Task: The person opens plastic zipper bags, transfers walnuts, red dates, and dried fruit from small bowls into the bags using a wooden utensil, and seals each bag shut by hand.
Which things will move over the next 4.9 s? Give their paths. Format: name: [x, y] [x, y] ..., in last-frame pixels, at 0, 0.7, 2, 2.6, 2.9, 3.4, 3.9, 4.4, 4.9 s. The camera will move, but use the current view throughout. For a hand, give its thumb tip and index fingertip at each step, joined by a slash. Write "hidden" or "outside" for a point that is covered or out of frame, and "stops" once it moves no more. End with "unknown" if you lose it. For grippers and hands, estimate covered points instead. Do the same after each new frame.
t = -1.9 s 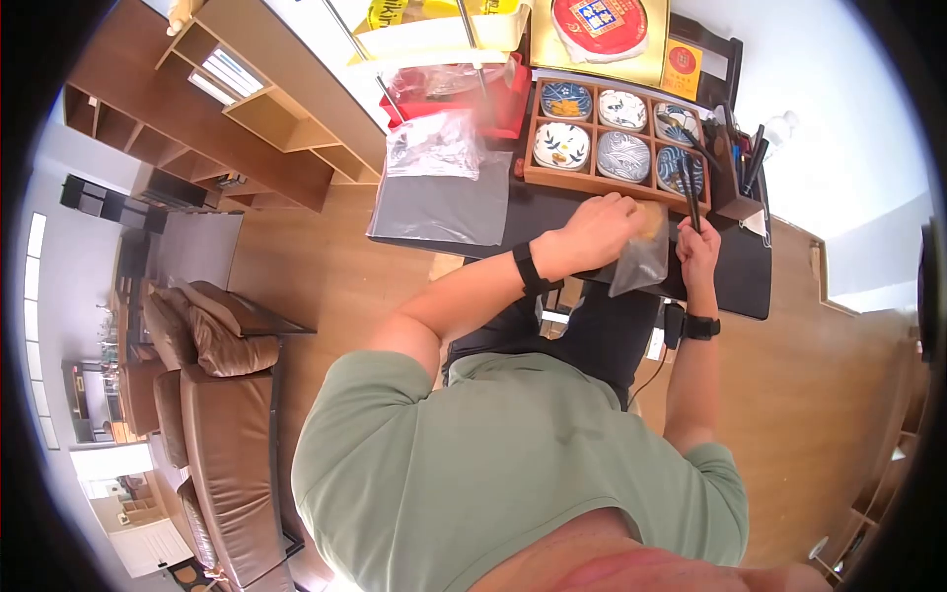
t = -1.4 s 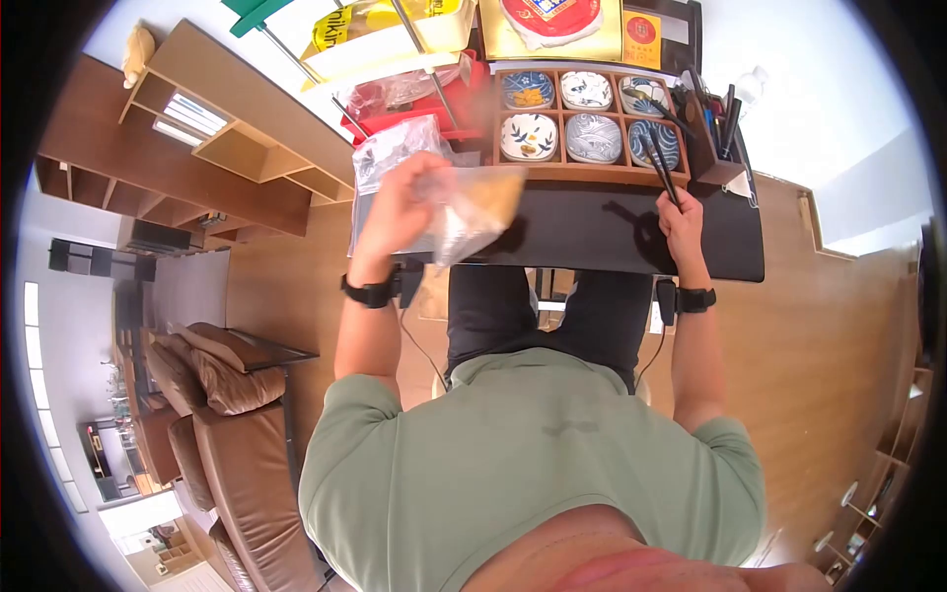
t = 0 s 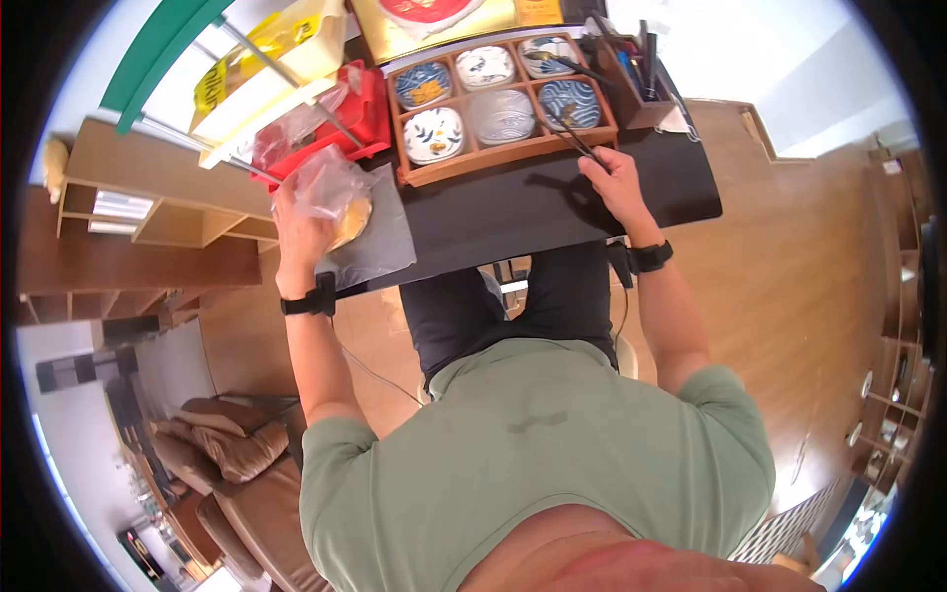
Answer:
clear zipper bag of yellow dried fruit: [334, 198] [352, 212] [342, 217] [346, 223] stops
dark wooden tongs: [580, 144] [569, 133] [573, 135] [642, 125] [635, 129] [619, 127] [614, 134] stops
left hand: [332, 205]/[317, 166] [355, 209]/[330, 178] [340, 241]/[305, 225] [333, 242]/[308, 230] [332, 243]/[306, 230] [344, 243]/[334, 243] [461, 251]/[455, 252] [454, 255]/[449, 257] [445, 257]/[441, 264]
right hand: [582, 162]/[592, 175] [580, 157]/[582, 171] [589, 157]/[588, 171] [664, 152]/[663, 158] [648, 150]/[652, 156] [624, 148]/[633, 151] [618, 150]/[626, 145] [629, 147]/[638, 138] [630, 146]/[639, 139]

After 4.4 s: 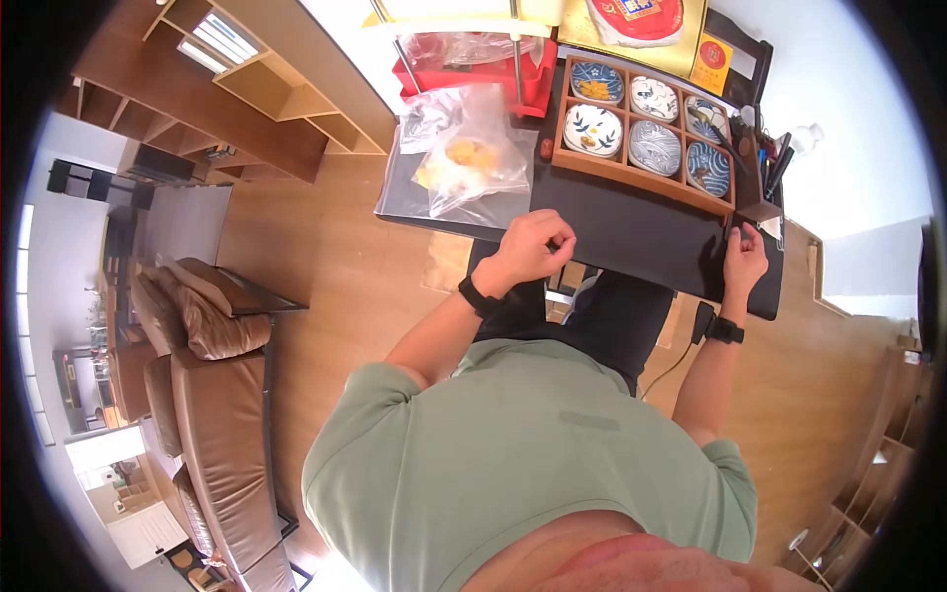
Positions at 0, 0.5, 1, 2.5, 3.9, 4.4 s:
clear zipper bag of yellow dried fruit: [469, 166] [469, 166] [469, 166] [473, 159] [473, 150] [479, 136]
left hand: [569, 243]/[566, 242] [556, 240]/[551, 244] [559, 239]/[536, 248] [439, 176]/[433, 175] [451, 127]/[452, 122] [450, 97]/[450, 92]

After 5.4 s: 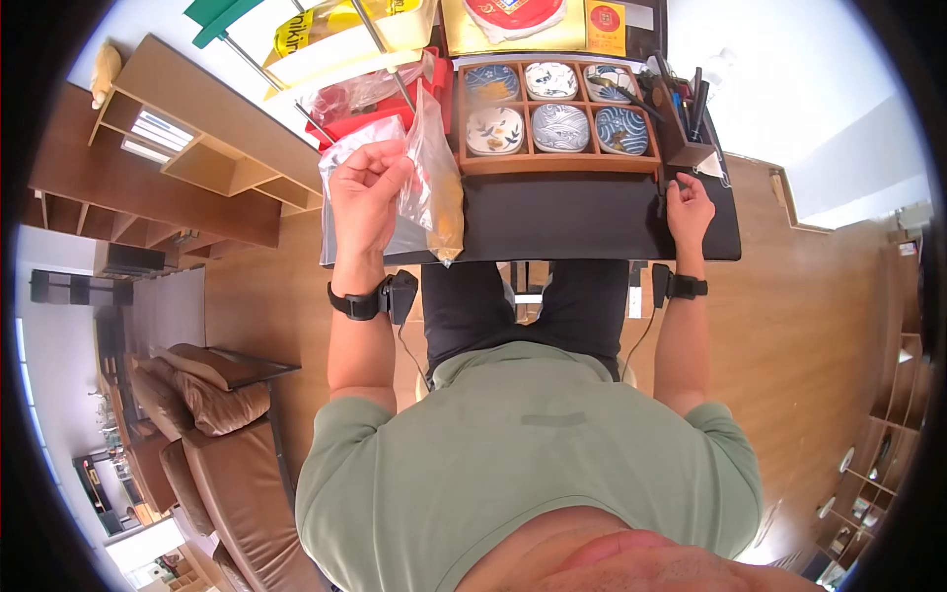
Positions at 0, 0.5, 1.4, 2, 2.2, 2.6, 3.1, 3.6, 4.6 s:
clear zipper bag of yellow dried fruit: [432, 181] [454, 189] [468, 187] [468, 194] [470, 195] [471, 201] [481, 195] [503, 201] [500, 207]
left hand: [402, 161]/[401, 146] [436, 186]/[437, 168] [489, 198]/[488, 195] [509, 196]/[502, 201] [521, 204]/[510, 209] [531, 221]/[521, 221] [528, 213]/[518, 217] [437, 203]/[424, 224] [390, 566]/[371, 571]
right hand: [672, 182]/[678, 176] [672, 181]/[679, 176] [672, 182]/[678, 175] [691, 180]/[698, 176] [636, 170]/[639, 175] [524, 201]/[529, 212] [539, 194]/[541, 207] [569, 196]/[574, 204] [566, 202]/[569, 203]

